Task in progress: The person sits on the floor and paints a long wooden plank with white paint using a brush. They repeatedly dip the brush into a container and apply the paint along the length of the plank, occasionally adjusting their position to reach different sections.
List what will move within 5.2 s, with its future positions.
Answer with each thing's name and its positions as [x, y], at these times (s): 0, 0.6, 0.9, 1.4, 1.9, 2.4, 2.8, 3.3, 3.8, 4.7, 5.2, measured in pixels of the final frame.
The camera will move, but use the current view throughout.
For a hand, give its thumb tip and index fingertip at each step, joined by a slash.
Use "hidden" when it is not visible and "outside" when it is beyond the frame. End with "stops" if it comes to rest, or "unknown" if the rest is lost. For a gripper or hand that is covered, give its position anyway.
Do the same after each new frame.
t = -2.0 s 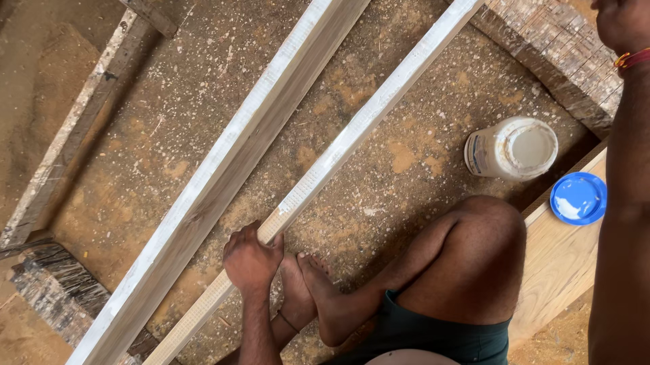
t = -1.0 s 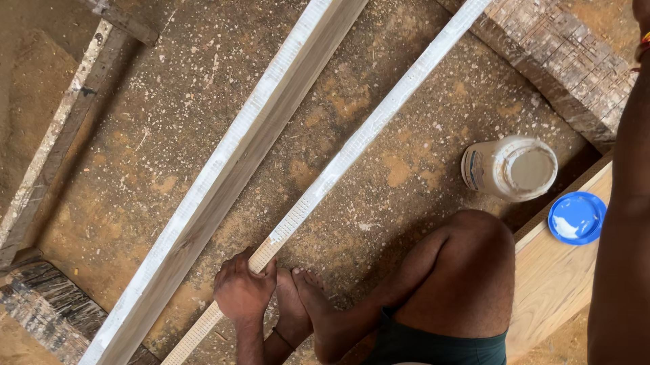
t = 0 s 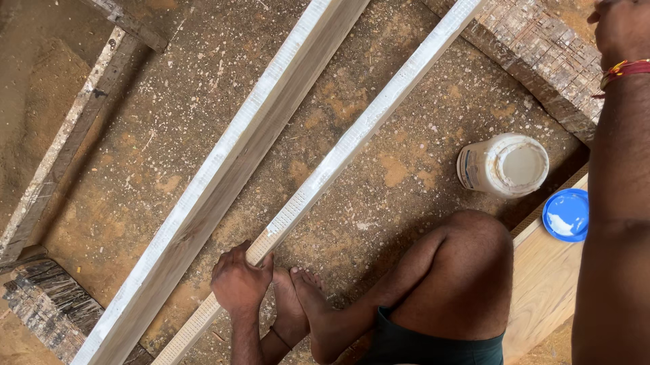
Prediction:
thin wooden stick applicator: hidden hidden hidden [630, 198] [575, 151] [597, 174] [604, 233] [430, 219] [335, 291] [336, 248] [309, 315]
left hand: [271, 253]/[246, 244] [276, 255]/[255, 245] [279, 257]/[258, 246] [282, 266]/[253, 245] outside [244, 349]/[210, 333] [275, 322]/[251, 298] outside outside outside outside
right hand: outside/[586, 10] outside [612, 21]/[611, 13] [610, 195]/[617, 203] [530, 141]/[541, 142] [606, 181]/[605, 174] [625, 254]/[619, 245] [464, 239]/[459, 228] [336, 287]/[315, 287] [362, 260]/[347, 253] [306, 310]/[290, 308]

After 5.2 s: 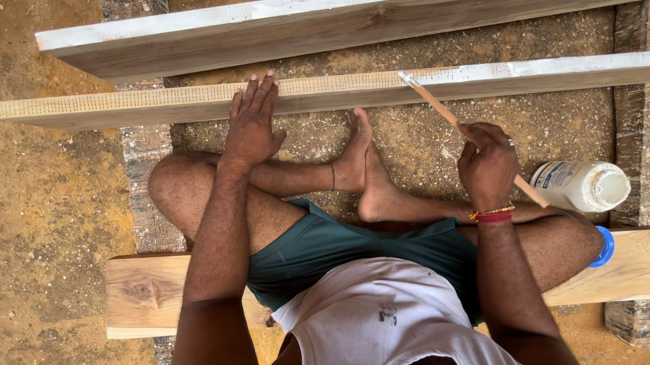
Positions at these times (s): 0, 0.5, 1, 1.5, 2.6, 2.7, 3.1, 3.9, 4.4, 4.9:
thin wooden stick applicator: [473, 139] [506, 120] [439, 137] [491, 110] [434, 123] [405, 126] [441, 125] [489, 128] [488, 135] [450, 127]
right hand: [474, 134]/[463, 124] [506, 147]/[514, 129] [446, 140]/[438, 129] [494, 137]/[498, 118] [434, 153]/[436, 130] [407, 159]/[410, 135] [441, 158]/[447, 136] [484, 148]/[491, 124] [486, 158]/[491, 132] [437, 147]/[451, 119]

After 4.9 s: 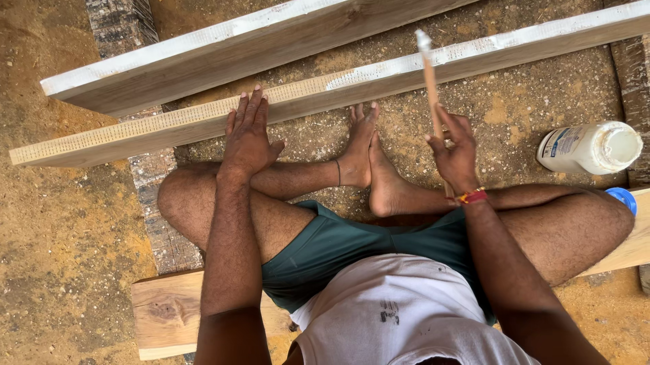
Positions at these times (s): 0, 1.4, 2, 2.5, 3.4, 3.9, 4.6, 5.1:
thin wooden stick applicator: [436, 117] [490, 120] [492, 125] [506, 93] [496, 94] [544, 100] [536, 108] [542, 100]
left hand: [285, 144]/[264, 99] [288, 144]/[264, 98] [289, 143]/[264, 94] [289, 144]/[263, 97] [271, 120]/[259, 78] [265, 110]/[255, 89] [261, 107]/[259, 84] [262, 109]/[260, 84]
right hand: [426, 138]/[435, 108] [486, 131]/[487, 107] [488, 130]/[487, 106] [504, 105]/[508, 78] [491, 108]/[491, 80] [543, 112]/[538, 93] [534, 114]/[531, 87] [537, 107]/[534, 85]

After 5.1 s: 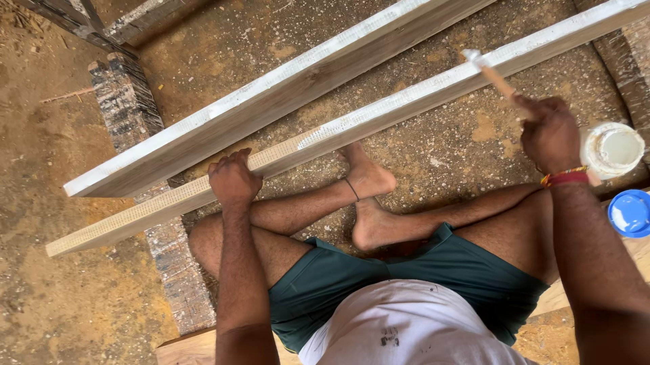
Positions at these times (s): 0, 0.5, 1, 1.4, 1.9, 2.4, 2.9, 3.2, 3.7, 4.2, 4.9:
thin wooden stick applicator: [529, 115] [590, 102] [590, 104] [576, 104] [577, 111] [595, 105] [613, 102] [625, 64] [613, 77] [619, 93] [632, 97]
left hand: [253, 173]/[246, 153] [255, 175]/[246, 153] [256, 176]/[245, 153] [259, 183]/[249, 159] [260, 185]/[248, 163] [259, 188]/[246, 164] [257, 185]/[246, 163] [260, 184]/[247, 161] [260, 184]/[249, 160] [258, 182]/[247, 160] [257, 179]/[250, 156]
right hand: [526, 122]/[515, 101] [585, 118]/[583, 99] [583, 119]/[582, 97] [572, 107]/[567, 86] [569, 117]/[570, 92] [578, 112]/[584, 87] [610, 100]/[607, 81] [621, 64]/[618, 45] [617, 81]/[613, 63] [618, 96]/[616, 83] [636, 124]/[630, 116]

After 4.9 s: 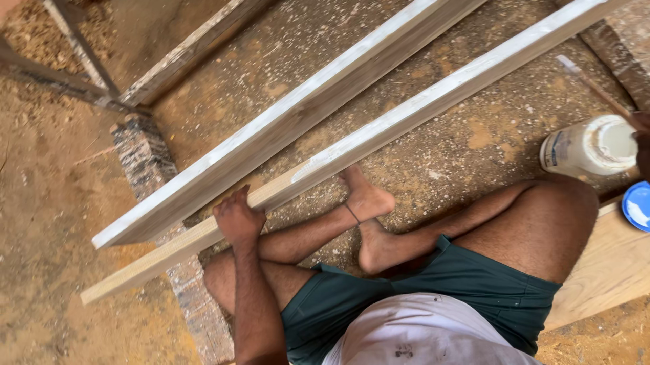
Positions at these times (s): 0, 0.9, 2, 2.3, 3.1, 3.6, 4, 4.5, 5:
thin wooden stick applicator: [614, 105] [364, 112] [373, 97] [562, 79] outside outside outside outside [435, 166]
left hand: [254, 209]/[245, 188] [232, 205]/[229, 183] [236, 201]/[235, 183] [245, 203]/[238, 181] [224, 232]/[202, 221] [228, 246]/[203, 233] [224, 232]/[198, 222] [233, 233]/[218, 228] [205, 228]/[195, 216]
right hand: [622, 132]/[616, 125] [359, 117]/[353, 110] [351, 116]/[351, 111] [572, 90]/[568, 78] outside outside outside outside [446, 173]/[436, 160]

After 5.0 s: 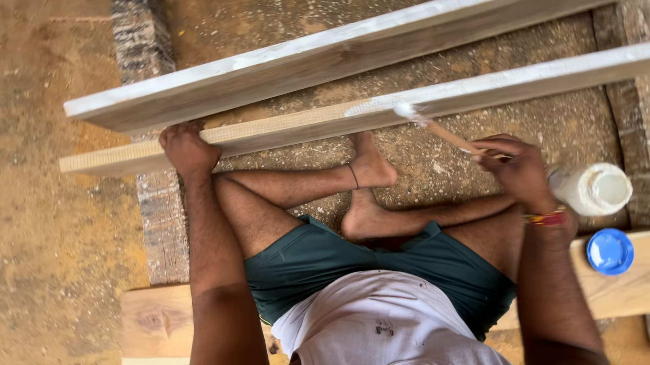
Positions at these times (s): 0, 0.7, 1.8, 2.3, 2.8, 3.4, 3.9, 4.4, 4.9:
thin wooden stick applicator: [472, 149] [423, 141] [335, 164] [365, 127] [356, 157] [324, 141] [333, 141] [363, 123] [310, 166]
right hand: [479, 158]/[476, 143] [429, 146]/[418, 133] [342, 178]/[330, 155] [378, 143]/[366, 125] [362, 173]/[354, 149] [338, 153]/[324, 135] [341, 160]/[338, 139] [362, 142]/[362, 123] [315, 176]/[310, 156]

